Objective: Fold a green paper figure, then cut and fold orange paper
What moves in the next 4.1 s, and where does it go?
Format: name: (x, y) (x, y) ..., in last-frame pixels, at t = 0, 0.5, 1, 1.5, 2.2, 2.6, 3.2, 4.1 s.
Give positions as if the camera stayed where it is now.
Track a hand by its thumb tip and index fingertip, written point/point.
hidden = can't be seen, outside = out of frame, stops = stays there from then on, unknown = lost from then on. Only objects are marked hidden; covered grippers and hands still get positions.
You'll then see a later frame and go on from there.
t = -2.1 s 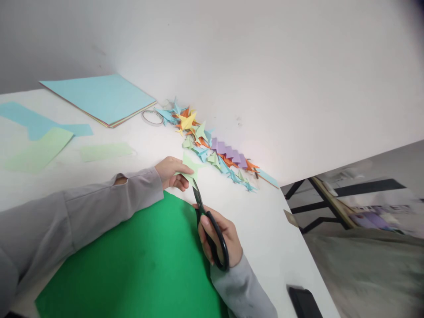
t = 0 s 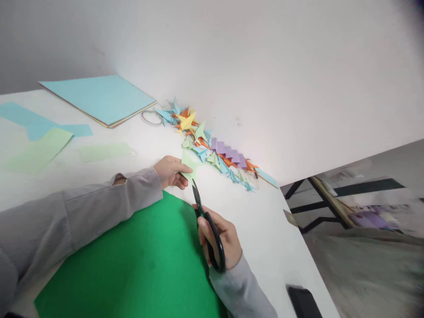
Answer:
light green origami figure: (190, 166) (190, 168) (186, 161) (188, 164) (198, 185) (204, 178) (206, 198) (216, 200)
black scissors: (207, 227) (207, 227) (210, 226) (226, 197) (232, 204) stops
left hand: (194, 172)/(189, 171) (196, 174)/(192, 174) (191, 165)/(186, 165) (194, 171)/(192, 168) (203, 193)/(203, 186) (214, 195)/(203, 182) (208, 212)/(201, 206) (201, 203)/(208, 198)
right hand: (196, 215)/(191, 206) (196, 216)/(191, 205) (201, 215)/(197, 203) (227, 208)/(225, 197) (209, 195)/(201, 195) (207, 195)/(203, 197) (206, 196)/(207, 204) (209, 196)/(207, 203)

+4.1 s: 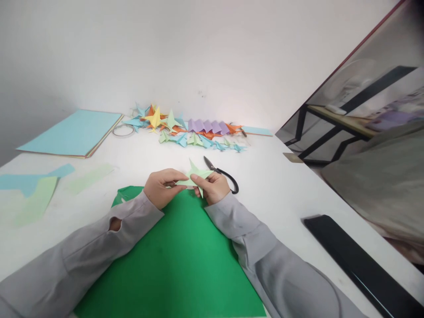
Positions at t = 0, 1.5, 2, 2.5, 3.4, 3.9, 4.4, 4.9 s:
light green origami figure: (198, 178) (192, 181) stops
left hand: (186, 187)/(190, 180) (194, 183)/(180, 183) (191, 182)/(178, 183) (192, 183)/(179, 183) (193, 183)/(179, 182) (192, 180)/(178, 181) (193, 182)/(179, 182) (190, 177)/(178, 179)
right hand: (189, 177)/(193, 184) (187, 189)/(190, 179) (187, 190)/(190, 180) (186, 190)/(189, 180) (185, 191)/(189, 180) (187, 182)/(189, 185) (183, 188)/(185, 196) (184, 188)/(188, 196)

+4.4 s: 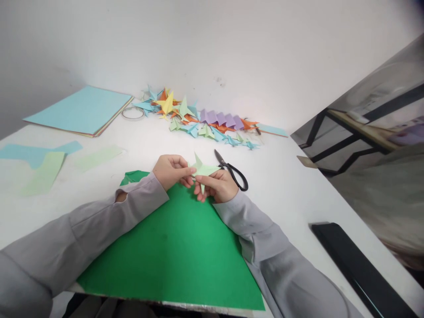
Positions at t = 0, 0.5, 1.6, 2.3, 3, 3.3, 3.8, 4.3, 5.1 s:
left hand: (205, 172)/(189, 171) (202, 167)/(189, 168) (204, 175)/(192, 166) (204, 175)/(193, 167) (206, 176)/(196, 166) (204, 175)/(195, 165) (205, 175)/(194, 164) (203, 176)/(193, 166) (206, 179)/(194, 168)
right hand: (194, 177)/(194, 186) (195, 177)/(197, 186) (195, 178)/(198, 187) (195, 179)/(198, 187) (198, 178)/(199, 187) (197, 177)/(199, 187) (199, 177)/(199, 187) (203, 182)/(200, 187) (189, 180)/(198, 196)

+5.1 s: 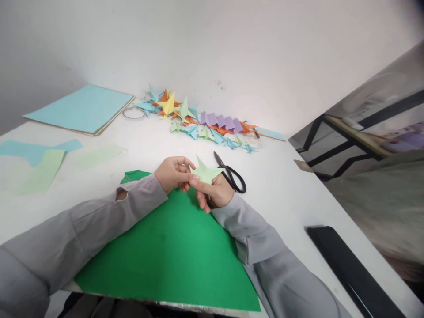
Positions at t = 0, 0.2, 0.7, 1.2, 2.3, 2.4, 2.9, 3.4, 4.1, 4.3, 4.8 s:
light green origami figure: (205, 173) (206, 173) (208, 172) (208, 167) (202, 165) (203, 165) (207, 165) (205, 168) (204, 172) stops
left hand: (206, 180)/(194, 169) (206, 179)/(194, 170) (203, 176)/(196, 167) (202, 172)/(198, 166) (200, 166)/(191, 167) (200, 165)/(192, 168) (199, 176)/(199, 173) (198, 178)/(198, 175) (197, 181)/(194, 180) (197, 184)/(193, 180) (199, 185)/(194, 183)
right hand: (189, 180)/(197, 197) (189, 180)/(199, 198) (194, 173)/(197, 199) (203, 167)/(198, 197) (199, 167)/(193, 182) (201, 166)/(195, 180) (203, 167)/(202, 172) (200, 169)/(199, 171) (197, 179)/(199, 175) (196, 182)/(199, 176) (196, 185)/(200, 177)

